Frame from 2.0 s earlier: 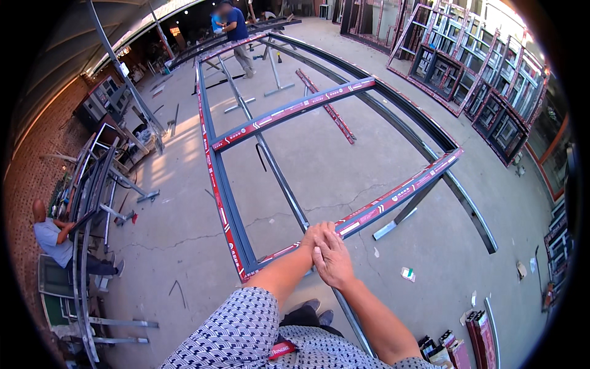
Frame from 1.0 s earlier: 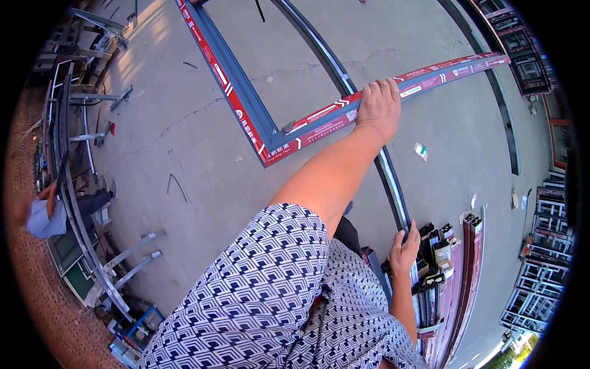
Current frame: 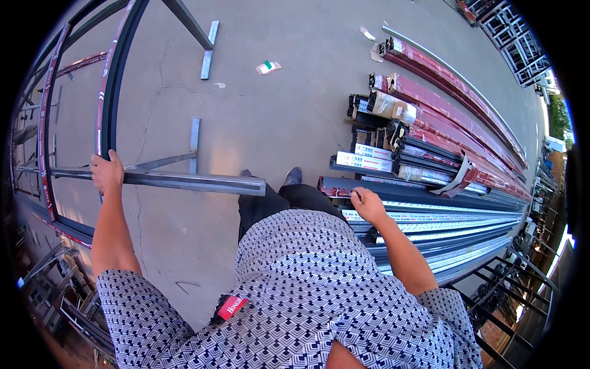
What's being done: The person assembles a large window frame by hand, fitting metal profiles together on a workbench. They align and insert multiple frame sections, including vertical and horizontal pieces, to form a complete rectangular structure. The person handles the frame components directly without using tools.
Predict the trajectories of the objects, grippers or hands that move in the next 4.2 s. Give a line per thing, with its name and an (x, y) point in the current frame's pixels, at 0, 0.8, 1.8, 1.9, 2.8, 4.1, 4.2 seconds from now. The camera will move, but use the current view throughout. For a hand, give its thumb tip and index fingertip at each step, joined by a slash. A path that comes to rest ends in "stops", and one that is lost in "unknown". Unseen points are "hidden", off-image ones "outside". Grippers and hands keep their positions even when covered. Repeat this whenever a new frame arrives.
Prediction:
left hand: (110, 151)/(93, 157) (112, 162)/(89, 171) outside/(233, 9) outside/(232, 1) outside/(233, 1) outside outside
right hand: (351, 194)/(351, 192) (334, 108)/(337, 116) (382, 63)/(382, 68) (382, 60)/(383, 66) outside outside outside

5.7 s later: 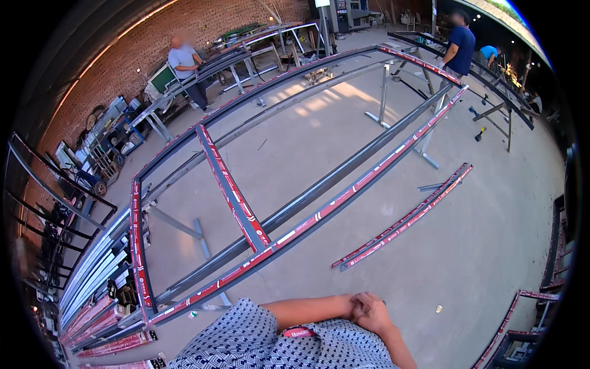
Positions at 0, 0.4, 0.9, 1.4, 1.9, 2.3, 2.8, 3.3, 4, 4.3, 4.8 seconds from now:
long gray profile with red film (first): (415, 210) (415, 210) (415, 210) (415, 210) (415, 210) (415, 210) (417, 217) (417, 218) (422, 207) (428, 200) (428, 201)
long gray profile with red film (second): (419, 216) (419, 216) (419, 216) (419, 216) (419, 216) (419, 216) (424, 222) (420, 223) (426, 211) (431, 204) (431, 206)
left hand: (357, 319)/(361, 314) (383, 296)/(376, 291) (401, 195)/(396, 185) (407, 140)/(395, 127) (413, 136)/(397, 132) (402, 120)/(384, 121) (394, 104)/(391, 98) (395, 107)/(391, 96) (406, 114)/(404, 117) (406, 135)/(395, 136) (402, 162)/(394, 162)
right hand: (358, 306)/(355, 303) (404, 297)/(401, 295) (431, 307)/(428, 310) (455, 271)/(451, 275) (449, 238)/(447, 242) (433, 221)/(432, 226) (418, 214)/(422, 224) (417, 214)/(418, 221) (424, 202)/(422, 206) stops

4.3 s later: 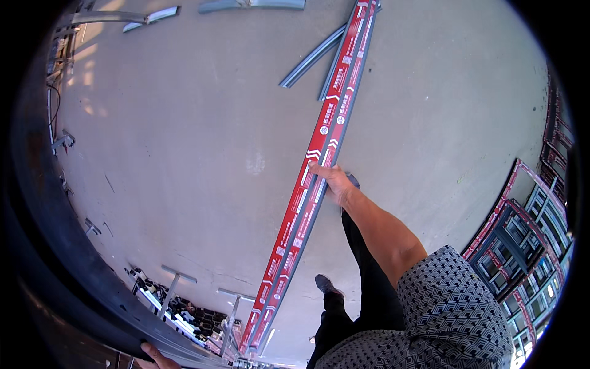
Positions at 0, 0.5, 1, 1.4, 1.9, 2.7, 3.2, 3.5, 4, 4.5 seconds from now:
long gray profile with red film (first): (312, 162) (310, 161) (289, 189) (233, 206) (172, 227) (179, 239) (170, 214) (173, 216) (181, 208) (130, 150)
long gray profile with red film (second): (327, 167) (327, 168) (310, 193) (255, 213) (195, 233) (206, 211) (216, 210) (221, 207) (224, 205) (184, 169)
left hand: (142, 340)/(139, 334) (173, 194)/(166, 208) (190, 181)/(177, 178) (182, 197)/(178, 181) (191, 267)/(201, 247) (165, 236)/(166, 229) (167, 218)/(163, 209) (168, 219)/(164, 209) (174, 212)/(172, 204) (162, 228)/(149, 220)
right hand: (310, 163)/(310, 161) (311, 165)/(312, 165) (295, 182)/(299, 172) (235, 212)/(242, 194) (179, 229)/(182, 210) (141, 152)/(153, 145) (165, 127)/(169, 130) (165, 126)/(170, 129) (166, 126)/(171, 126) (165, 150)/(173, 151)

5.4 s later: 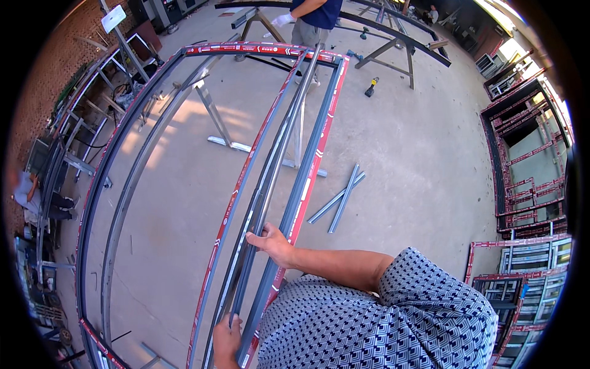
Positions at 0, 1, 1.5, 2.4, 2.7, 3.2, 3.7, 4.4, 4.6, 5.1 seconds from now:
long gray profile with red film (second): (258, 226) (253, 223) (260, 229) (278, 226) (278, 228) (278, 227) (280, 227) (280, 229) (280, 233) (260, 287)
left hand: (235, 317)/(236, 317) (226, 316)/(237, 326) (235, 326)/(233, 332) (239, 335)/(235, 332) (238, 337)/(234, 335) (239, 336)/(234, 334) (242, 335)/(236, 332) (241, 336)/(239, 334) (245, 335)/(240, 333) (260, 337)/(237, 333)
right hand: (247, 234)/(251, 231) (244, 234)/(247, 236) (261, 244)/(265, 248) (259, 249)/(271, 242) (257, 250)/(270, 242) (258, 248)/(272, 240) (262, 248)/(273, 240) (265, 251)/(275, 244) (268, 250)/(276, 244) (271, 244)/(276, 240)

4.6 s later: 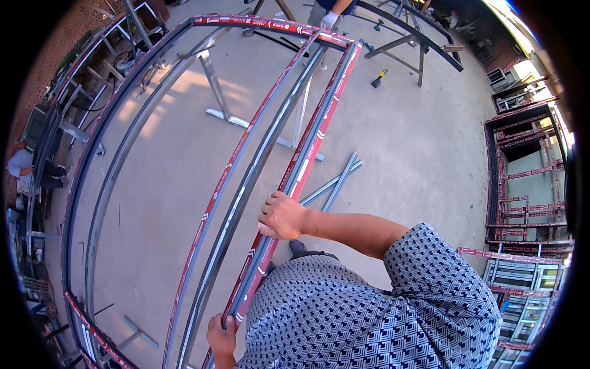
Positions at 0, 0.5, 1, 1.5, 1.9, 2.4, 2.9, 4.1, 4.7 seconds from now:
long gray profile with red film (second): (276, 210) (249, 266) (239, 289) (233, 296) (223, 316) (217, 339) (210, 354) (200, 341) (206, 327)
left hand: (229, 318)/(224, 316) (245, 322)/(221, 314) (248, 311)/(225, 310) (247, 303)/(228, 304) (221, 353)/(206, 351) (225, 357)/(211, 357) outside/(205, 367) (214, 358)/(202, 354) (218, 347)/(205, 342)
right hand: (261, 226)/(271, 221) (265, 219)/(271, 216) (253, 244)/(254, 239) (233, 282)/(235, 273) (235, 269)/(236, 262) (219, 335)/(216, 326) (211, 346)/(211, 337) (208, 335)/(207, 327) (215, 323)/(213, 313)

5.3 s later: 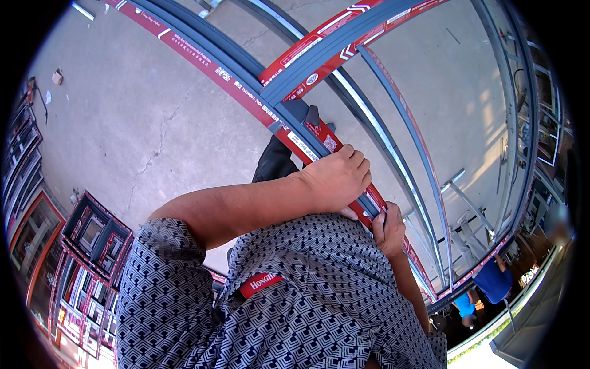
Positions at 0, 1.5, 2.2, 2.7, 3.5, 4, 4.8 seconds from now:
long gray profile with red film (second): (391, 224) (390, 233) (388, 246) (387, 250) (388, 244) (388, 241) (384, 239)
left hand: (351, 211)/(355, 173) (343, 207)/(357, 185) (347, 216)/(354, 204) (348, 220)/(354, 210) (347, 218)/(355, 202) (346, 224)/(353, 204) (346, 224)/(356, 205)
right hand: (379, 213)/(384, 204) (382, 221)/(385, 215) (388, 231)/(386, 226) (392, 232)/(387, 227) (386, 232)/(382, 224) (382, 232)/(381, 226) (358, 236)/(374, 206)

